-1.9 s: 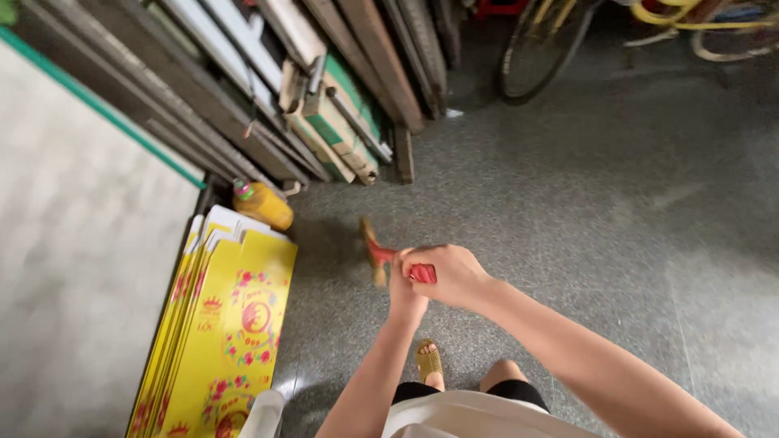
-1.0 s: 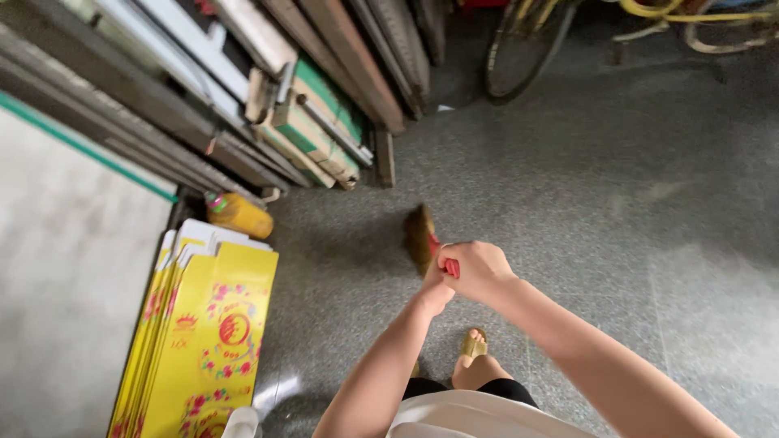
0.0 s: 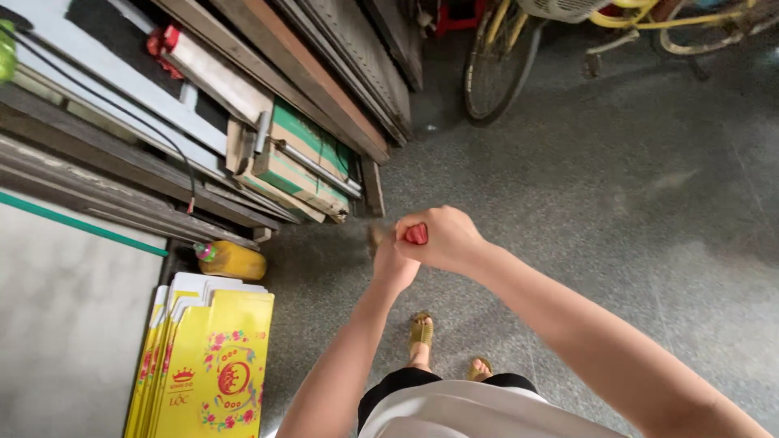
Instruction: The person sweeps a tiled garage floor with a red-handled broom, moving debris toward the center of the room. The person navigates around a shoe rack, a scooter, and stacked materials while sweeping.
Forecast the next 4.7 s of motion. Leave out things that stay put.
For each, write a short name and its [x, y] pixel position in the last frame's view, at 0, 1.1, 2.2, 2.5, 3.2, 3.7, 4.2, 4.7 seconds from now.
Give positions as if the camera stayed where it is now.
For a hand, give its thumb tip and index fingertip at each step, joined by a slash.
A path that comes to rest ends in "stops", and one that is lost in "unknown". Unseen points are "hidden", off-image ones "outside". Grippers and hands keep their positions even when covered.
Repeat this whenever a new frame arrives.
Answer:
red-handled straw broom: [411, 235] [522, 216] [425, 134] [516, 120] [445, 52] [505, 81] [573, 139] [532, 95]
left hand: [442, 265]/[434, 261] [530, 235]/[535, 218] [449, 164]/[449, 167] [478, 148]/[480, 146] [464, 92]/[465, 87] [512, 129]/[515, 120] [553, 175]/[568, 171] [518, 146]/[526, 143]
right hand: [400, 254]/[404, 244] [503, 212]/[511, 206] [430, 133]/[433, 131] [473, 130]/[477, 130] [449, 60]/[454, 55] [498, 88]/[501, 87] [541, 129]/[542, 129] [514, 95]/[525, 94]

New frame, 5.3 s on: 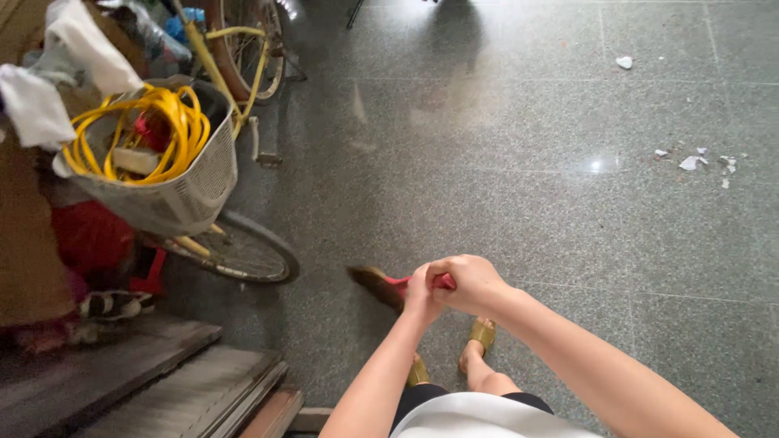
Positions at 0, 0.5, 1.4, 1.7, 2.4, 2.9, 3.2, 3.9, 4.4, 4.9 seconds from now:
red-handled straw broom: [394, 283] [510, 197] [411, 178] [400, 160] [505, 83] [578, 155] [559, 286] [510, 273] [540, 129] [578, 109]
left hand: [444, 282]/[446, 273] [539, 220]/[538, 211] [458, 185]/[460, 184] [448, 186]/[438, 176] [520, 134]/[523, 126] [582, 209]/[592, 199] [562, 348]/[556, 341] [479, 306]/[486, 314] [516, 172]/[524, 179] [551, 172]/[560, 175]
right hand: [436, 294]/[433, 287] [547, 236]/[540, 227] [469, 187]/[460, 178] [442, 171]/[434, 162] [506, 108]/[510, 105] [572, 170]/[581, 173] [533, 258]/[555, 270] [494, 267]/[499, 270] [525, 147]/[530, 149] [576, 116]/[581, 120]

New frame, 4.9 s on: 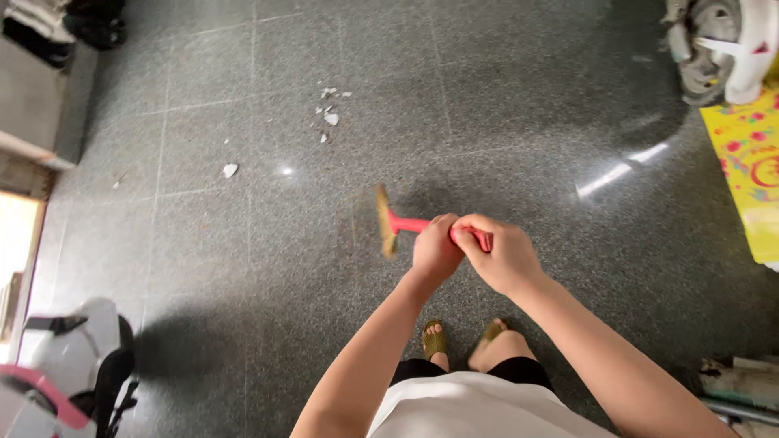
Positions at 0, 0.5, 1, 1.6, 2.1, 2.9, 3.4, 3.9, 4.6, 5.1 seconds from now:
red-handled straw broom: [409, 225] [581, 195] [478, 157] [399, 120] [517, 75] [395, 76] [318, 59] outside outside outside
left hand: [462, 240]/[463, 231] [581, 227]/[583, 225] [505, 186]/[505, 182] [450, 138]/[444, 140] [535, 114]/[545, 111] [433, 111]/[433, 110] [370, 73]/[367, 79] [444, 16]/[448, 20] [464, 32]/[466, 31] [411, 18]/[408, 17]
right hand: [458, 234]/[455, 228] [569, 212]/[574, 215] [512, 164]/[512, 162] [450, 113]/[443, 114] [534, 82]/[535, 87] [422, 69]/[419, 66] [356, 33]/[351, 37] outside outside outside

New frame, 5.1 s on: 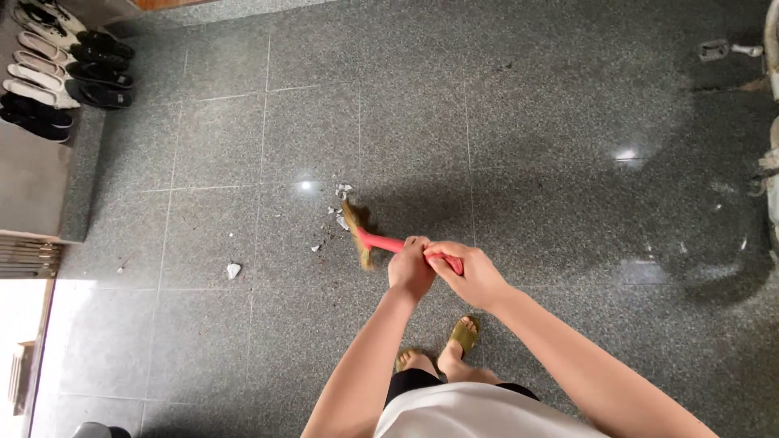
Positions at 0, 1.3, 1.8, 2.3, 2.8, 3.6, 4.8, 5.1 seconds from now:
red-handled straw broom: [382, 242] [410, 160] [284, 170] [279, 127] [407, 55] [296, 84] outside outside
left hand: [433, 263]/[430, 255] [437, 192]/[444, 187] [332, 180]/[333, 179] [335, 131]/[336, 130] [433, 87]/[442, 81] [347, 94]/[345, 92] [522, 40]/[540, 33] [457, 36]/[471, 30]
right hand: [433, 262]/[427, 255] [426, 180]/[425, 171] [311, 165]/[306, 161] [306, 108]/[302, 106] [412, 76]/[412, 71] [328, 57]/[324, 59] [509, 3]/[514, 4] [449, 0]/outside

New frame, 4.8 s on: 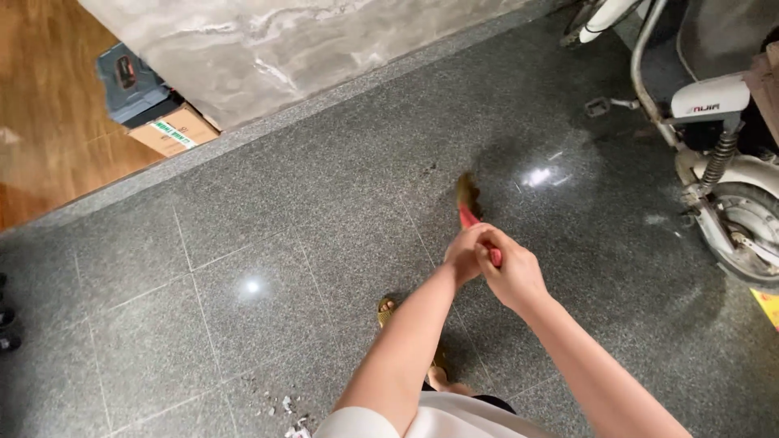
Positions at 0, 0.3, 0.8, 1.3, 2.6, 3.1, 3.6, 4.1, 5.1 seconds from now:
red-handled straw broom: [469, 218] [379, 221] [240, 284] [193, 280] [268, 195] [202, 280] [204, 168] [238, 132] [76, 346]
left hand: [487, 251]/[502, 240] [410, 246]/[422, 234] [295, 267]/[297, 263] [259, 237]/[250, 230] [314, 190]/[311, 184] [258, 249]/[248, 246] [251, 167]/[248, 156] [275, 144]/[279, 140] [137, 287]/[129, 290]
right hand: [473, 251]/[476, 243] [402, 249]/[400, 241] [267, 270]/[264, 270] [211, 227]/[212, 230] [297, 175]/[291, 175] [219, 233]/[220, 239] [227, 164]/[228, 165] [243, 131]/[245, 132] [69, 287]/[76, 292]

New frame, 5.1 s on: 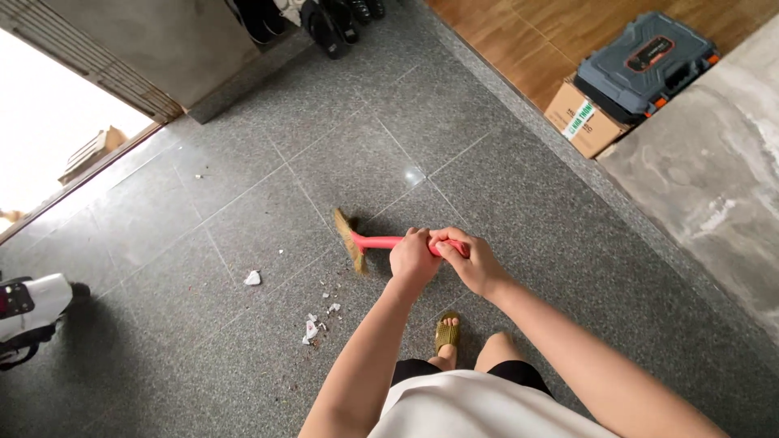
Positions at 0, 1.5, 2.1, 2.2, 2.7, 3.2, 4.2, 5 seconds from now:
red-handled straw broom: [377, 242] [514, 133] [408, 173] [413, 161] [509, 75] [510, 66] [293, 118] outside
left hand: [438, 255]/[433, 243] [528, 164]/[531, 158] [456, 188]/[449, 176] [459, 176]/[451, 165] [539, 111]/[537, 99] [534, 107]/[536, 95] [341, 119]/[336, 115] outside
right hand: [436, 239]/[430, 238] [536, 147]/[534, 147] [467, 156]/[460, 161] [470, 145]/[464, 150] [542, 88]/[539, 86] [536, 69]/[533, 68] [324, 92]/[324, 98] outside

